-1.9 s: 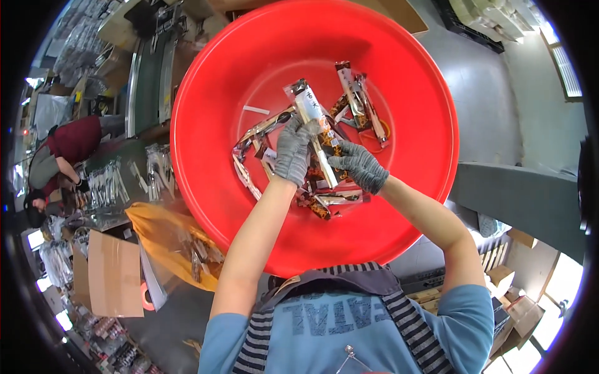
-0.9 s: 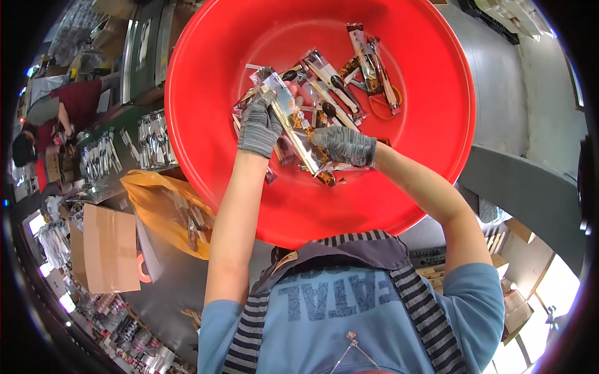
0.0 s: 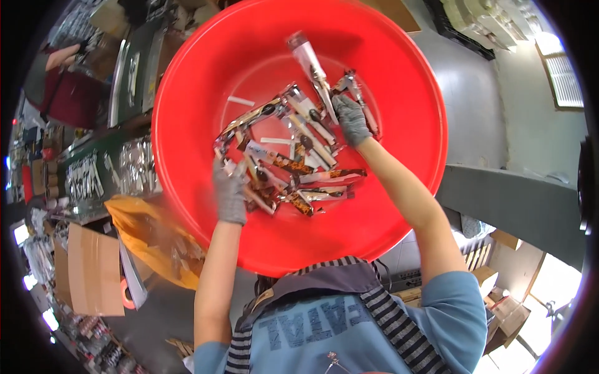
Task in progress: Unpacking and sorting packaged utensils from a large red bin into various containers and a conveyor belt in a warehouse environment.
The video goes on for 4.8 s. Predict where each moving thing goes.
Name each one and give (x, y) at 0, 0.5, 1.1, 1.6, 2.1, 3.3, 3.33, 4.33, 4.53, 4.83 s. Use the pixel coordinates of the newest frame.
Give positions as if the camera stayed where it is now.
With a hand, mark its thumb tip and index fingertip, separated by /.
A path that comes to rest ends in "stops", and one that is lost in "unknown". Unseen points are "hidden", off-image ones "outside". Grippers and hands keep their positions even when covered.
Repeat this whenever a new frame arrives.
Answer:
clear chopstick and spoon packet: (315, 77) (278, 133) (276, 163) (248, 179) (236, 176) hidden hidden hidden hidden hidden
clear packet with chopsticks, napkin and black spoon: (362, 103) (362, 103) (362, 103) (362, 103) (362, 103) (267, 160) (262, 183) (285, 112) (274, 144) (269, 146)
left hand: (243, 162)/(230, 153) (271, 145)/(274, 141) (254, 159)/(259, 155) (217, 138)/(225, 135) (197, 149)/(203, 142) (247, 182)/(248, 174) (251, 183)/(252, 175) (258, 170)/(245, 156) (287, 163)/(275, 147) (282, 163)/(278, 162)
right hand: (329, 105)/(328, 107) (286, 151)/(287, 152) (283, 163)/(280, 167) (282, 208)/(284, 204) (283, 216)/(286, 206) (305, 161)/(300, 150) (294, 182)/(288, 172) (275, 85)/(272, 86) (262, 83)/(255, 88) (268, 109)/(266, 115)

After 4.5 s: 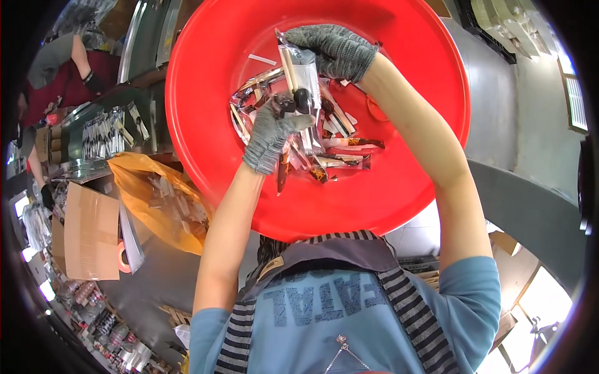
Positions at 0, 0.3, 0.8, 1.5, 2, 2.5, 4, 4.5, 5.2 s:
clear packet with chopsticks, napkin and black spoon: (301, 95) (296, 99) (291, 107) (304, 102) (315, 89) (321, 81) (64, 171) hidden hidden
left hand: (310, 121)/(298, 103) (305, 119)/(300, 119) (285, 116)/(282, 123) (301, 151)/(293, 146) (296, 149)/(288, 147) (248, 128)/(228, 120) (104, 189)/(101, 184) (98, 175)/(97, 166) (140, 138)/(135, 138)
right hand: (293, 36)/(284, 41) (297, 61)/(293, 69) (299, 96)/(294, 101) (319, 68)/(311, 67) (309, 76)/(303, 78) (328, 65)/(313, 73) (367, 71)/(361, 75) (288, 83)/(278, 67) (314, 99)/(314, 96)

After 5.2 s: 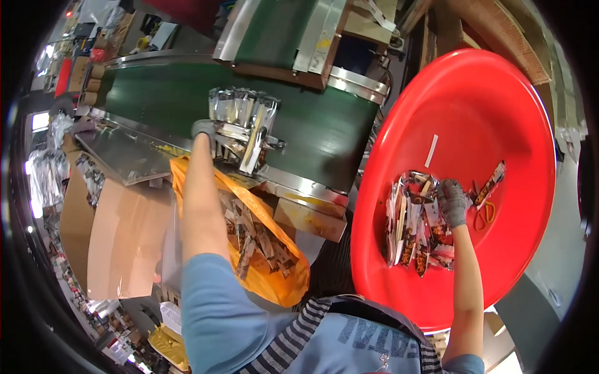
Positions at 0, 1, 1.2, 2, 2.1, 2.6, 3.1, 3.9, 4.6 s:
bunch of wrapped utensil sets: hidden (84, 192) (96, 188) (78, 198) (37, 173) (151, 99) (149, 98) (186, 138) hidden
crumpled joined utensil packets: (418, 180) (418, 180) (418, 180) (418, 180) (418, 180) (418, 180) (418, 180) (418, 180) (430, 177)
left hand: (203, 133)/(195, 129) (81, 218)/(82, 214) (96, 204)/(96, 202) (58, 183)/(61, 187) unknown
right hand: (434, 188)/(435, 185) (427, 171)/(428, 163) (442, 175)/(442, 169) (443, 179)/(442, 172) (438, 176)/(438, 170) (436, 181)/(437, 174) (437, 182)/(438, 175) (436, 181)/(438, 173) (442, 190)/(448, 177)

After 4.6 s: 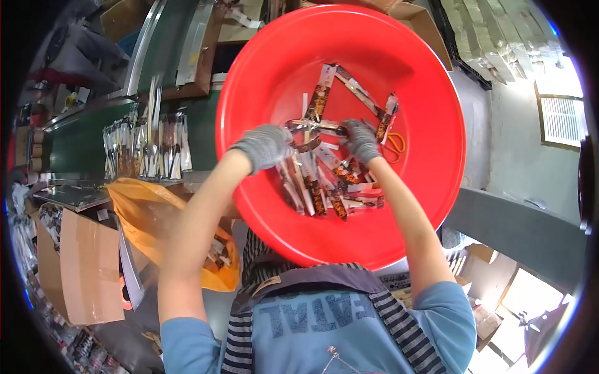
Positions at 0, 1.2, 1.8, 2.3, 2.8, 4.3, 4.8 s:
orange and yellow handled scissors: (393, 143) (393, 143) (393, 143) (391, 137) (422, 137) (372, 211) (404, 171)
crumpled joined utensil packets: (315, 127) (338, 150) (286, 195) (287, 210) (296, 205) (311, 211) (312, 215)
slim utensil packet with black spoon: hidden (383, 137) (385, 151) (378, 148) (391, 112) (386, 117) (386, 117)
left hand: (284, 151)/(281, 142) (370, 161)/(365, 151) (314, 177)/(314, 179) (308, 184)/(309, 185) (323, 193)/(321, 189) (351, 204)/(345, 197) (330, 232)/(328, 228)
right hand: (341, 139)/(342, 126) (386, 151)/(380, 136) (378, 193)/(375, 186) (383, 143)/(384, 139) (424, 143)/(421, 143) (382, 209)/(369, 223) (415, 162)/(396, 179)

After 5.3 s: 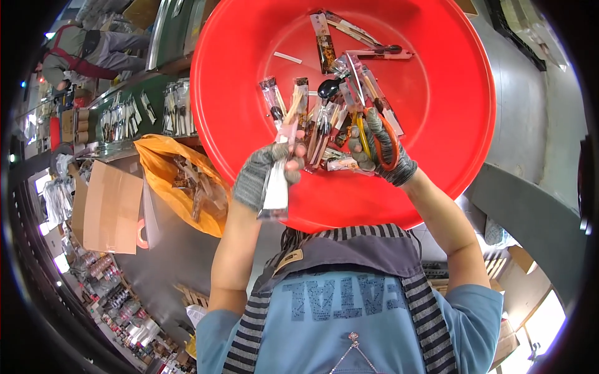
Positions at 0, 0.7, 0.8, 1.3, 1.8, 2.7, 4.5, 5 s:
orange and yellow handled scissors: (367, 117) (336, 200) (332, 201) (337, 195) (358, 133) (379, 126) (424, 95) (416, 86)
crumpled joined utensil packets: (284, 161) (294, 139) (294, 130) (287, 113) (296, 126) (250, 157) hidden hidden
left hand: (285, 146)/(302, 138) (292, 112)/(310, 113) (298, 123)/(309, 114) (288, 127)/(298, 120) (281, 158)/(284, 162) (246, 183)/(242, 155) (192, 181)/(187, 182) (345, 91)/(338, 93)
right hand: (373, 109)/(357, 134) (336, 222)/(343, 201) (338, 222)/(344, 202) (341, 224)/(348, 200) (364, 143)/(351, 151) (377, 145)/(368, 147) (408, 96)/(417, 108) (370, 78)/(376, 67)

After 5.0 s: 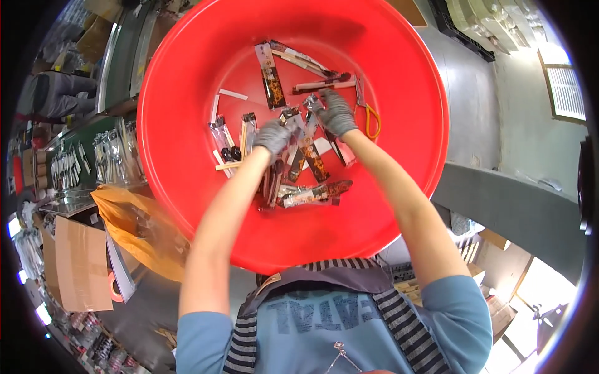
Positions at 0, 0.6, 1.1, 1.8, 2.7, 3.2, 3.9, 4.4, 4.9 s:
orange and yellow handled scissors: (367, 110) (367, 110) (367, 110) (367, 110) (367, 110) (366, 103) (310, 134) (292, 157) (359, 117)
utensil packet with pinkish napkin: (332, 136) (324, 132) (351, 125) (291, 104) (293, 145) (264, 166) (263, 167) (263, 175) (255, 184)
black and orange patterned utensil packet: (270, 76) (270, 76) (278, 72) (254, 86) hidden hidden hidden hidden hidden
narrow clear chopstick packet: (301, 61) (301, 61) (301, 61) (258, 82) hidden hidden hidden hidden hidden
left hand: (299, 123)/(292, 124) (313, 114)/(313, 105) (274, 68)/(262, 68) (223, 74)/(260, 78) (310, 145)/(305, 118) (249, 150)/(246, 142) (240, 155)/(239, 146) (245, 162)/(243, 153) (125, 230)/(105, 228)
right hand: (324, 106)/(329, 94) (320, 114)/(318, 106) (347, 148)/(343, 135) (296, 118)/(293, 107) (315, 134)/(312, 116) (362, 115)/(369, 108) (325, 170)/(323, 115) (313, 163)/(315, 139) (360, 126)/(370, 122)

